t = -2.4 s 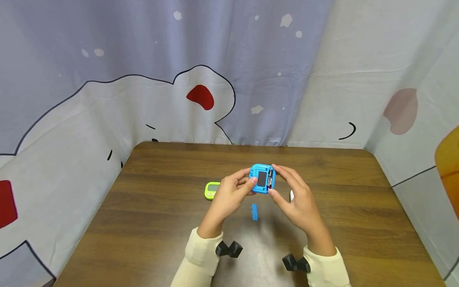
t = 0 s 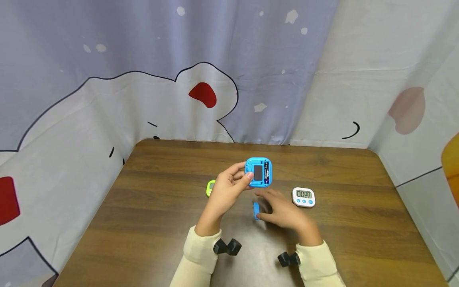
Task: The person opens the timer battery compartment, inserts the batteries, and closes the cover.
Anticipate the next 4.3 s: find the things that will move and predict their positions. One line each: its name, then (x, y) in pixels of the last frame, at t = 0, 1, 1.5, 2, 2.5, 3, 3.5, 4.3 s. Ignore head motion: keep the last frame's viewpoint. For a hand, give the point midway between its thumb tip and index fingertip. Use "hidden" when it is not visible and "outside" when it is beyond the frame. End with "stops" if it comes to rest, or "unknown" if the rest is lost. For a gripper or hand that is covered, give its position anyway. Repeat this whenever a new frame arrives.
blue battery cover: (256, 211) (257, 210) (256, 210) (259, 212) (258, 208) (256, 208) (257, 203) (272, 180)
right hand: (253, 202) (253, 207) (253, 208) (256, 211) (254, 203) (253, 199) (253, 197) (272, 176)

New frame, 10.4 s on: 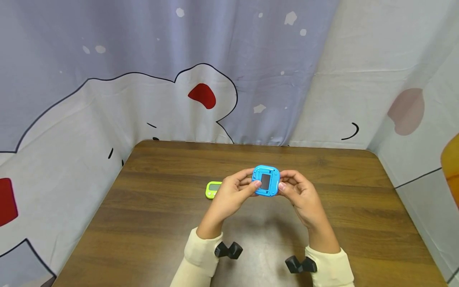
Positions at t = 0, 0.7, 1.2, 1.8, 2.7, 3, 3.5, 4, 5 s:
right hand: (275, 180) (275, 181) (275, 181) (274, 182) (271, 181) (270, 181) (268, 181) (265, 184) (263, 181)

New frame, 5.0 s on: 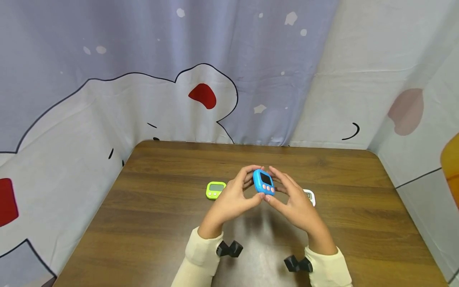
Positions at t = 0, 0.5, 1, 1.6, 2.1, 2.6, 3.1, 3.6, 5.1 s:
blue digital timer: (264, 183) (264, 183) (267, 184) (272, 180) (261, 178) (265, 186) (268, 192) (264, 193) (262, 194)
left hand: (259, 180) (259, 182) (260, 183) (260, 180) (252, 177) (227, 183) (214, 188) stops
right hand: (263, 181) (264, 183) (265, 185) (263, 183) (255, 180) (259, 185) (263, 190) (258, 191) (252, 186)

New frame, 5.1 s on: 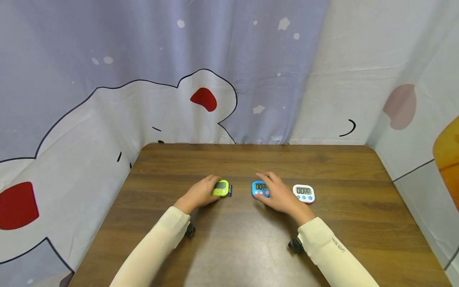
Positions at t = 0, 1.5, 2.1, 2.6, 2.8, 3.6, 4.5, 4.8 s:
lime green digital timer: (221, 188) (247, 160) (249, 158) (254, 160) (257, 159) (259, 161) stops
left hand: (219, 186) (244, 165) (247, 166) (251, 168) (253, 168) (247, 167) (248, 172) (249, 172)
right hand: (252, 183) (252, 178) (253, 178) (254, 174) (256, 174) (261, 171) stops

